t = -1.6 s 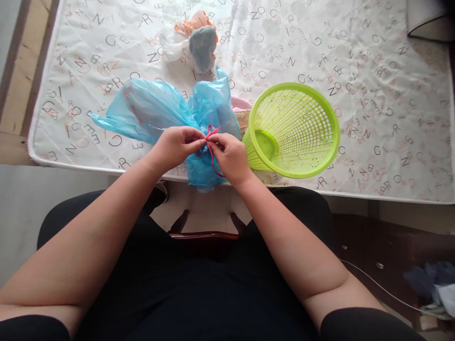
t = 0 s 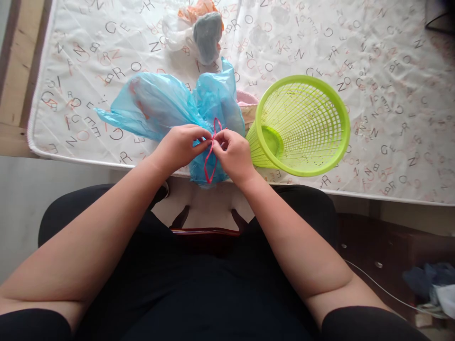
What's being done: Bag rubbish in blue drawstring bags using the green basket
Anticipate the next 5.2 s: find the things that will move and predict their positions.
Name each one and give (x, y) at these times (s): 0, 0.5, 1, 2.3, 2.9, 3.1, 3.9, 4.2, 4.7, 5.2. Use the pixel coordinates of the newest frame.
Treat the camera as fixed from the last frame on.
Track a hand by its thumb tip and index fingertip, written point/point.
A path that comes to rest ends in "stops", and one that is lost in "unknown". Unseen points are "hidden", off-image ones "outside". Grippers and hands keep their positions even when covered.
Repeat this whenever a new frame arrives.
left hand: (209, 142)/(210, 142) (207, 145)/(210, 144) (208, 143)/(209, 144) (207, 143)/(207, 143) (208, 142)/(206, 142) (209, 141)/(207, 139) (211, 141)/(209, 140) (210, 140)/(208, 142) (202, 145)/(195, 149) (158, 90)/(157, 100)
right hand: (213, 141)/(214, 145) (213, 144)/(214, 147) (214, 142)/(216, 145) (213, 139)/(215, 142) (213, 138)/(216, 142) (213, 138)/(215, 142) (215, 136)/(217, 140) (218, 137)/(220, 141) (227, 130)/(230, 134) (226, 131)/(228, 134)

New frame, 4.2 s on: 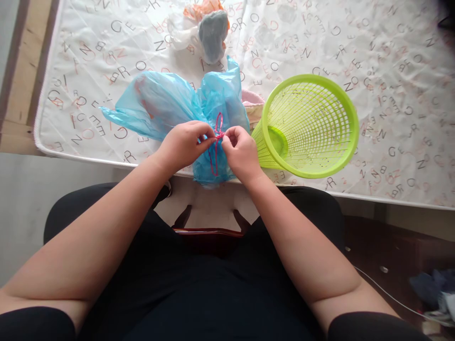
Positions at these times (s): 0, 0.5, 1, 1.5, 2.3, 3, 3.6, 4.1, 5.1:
blue drawstring bag: (158, 104) (156, 104) (163, 104) (152, 108) (174, 118) (179, 118) (176, 117) (173, 117) (171, 117)
left hand: (214, 140)/(212, 142) (207, 144)/(199, 149) (164, 89)/(162, 99) (158, 71)/(197, 102) (132, 86)/(122, 60) (159, 94)/(140, 80) (135, 88)/(112, 66) (134, 86)/(117, 64) (117, 63)/(97, 52)
right hand: (223, 137)/(224, 140) (231, 130)/(235, 134) (231, 131)/(233, 134) (209, 139)/(209, 130) (223, 118)/(229, 128) (230, 112)/(232, 124) (220, 124)/(224, 120) (234, 130)/(240, 128) (238, 135)/(239, 134)

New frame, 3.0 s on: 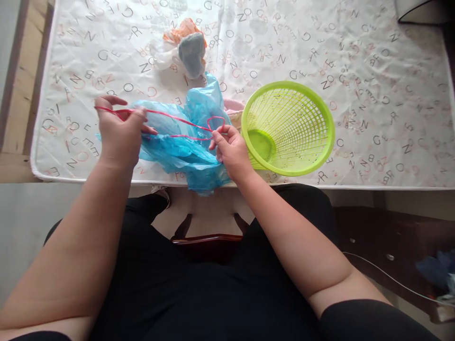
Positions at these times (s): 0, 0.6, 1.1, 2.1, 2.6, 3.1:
left hand: (145, 114)/(126, 105) (122, 112)/(100, 96) (120, 111)/(103, 94) (102, 94)/(84, 87) (144, 124)/(126, 123) (157, 137)/(150, 140)
right hand: (211, 124)/(216, 134) (203, 136)/(208, 131) (220, 139)/(225, 136) (225, 142)/(225, 141) (196, 156)/(192, 130) (209, 141)/(212, 143)

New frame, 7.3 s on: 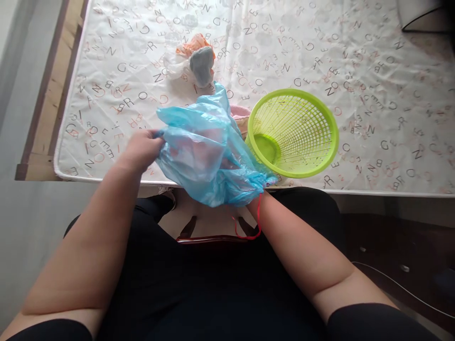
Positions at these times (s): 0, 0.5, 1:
blue drawstring bag: (200, 152) (169, 163) (136, 176)
orange and white plastic rubbish bundle: hidden (241, 194) (208, 135)

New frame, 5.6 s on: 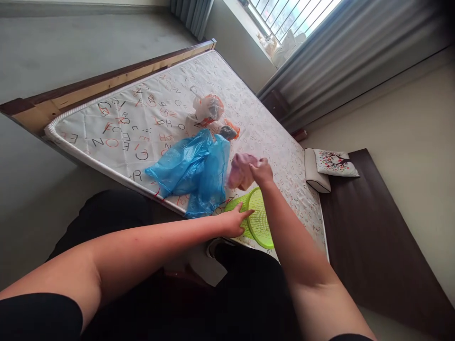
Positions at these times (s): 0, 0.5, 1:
blue drawstring bag: (213, 178) (215, 173) (218, 166)

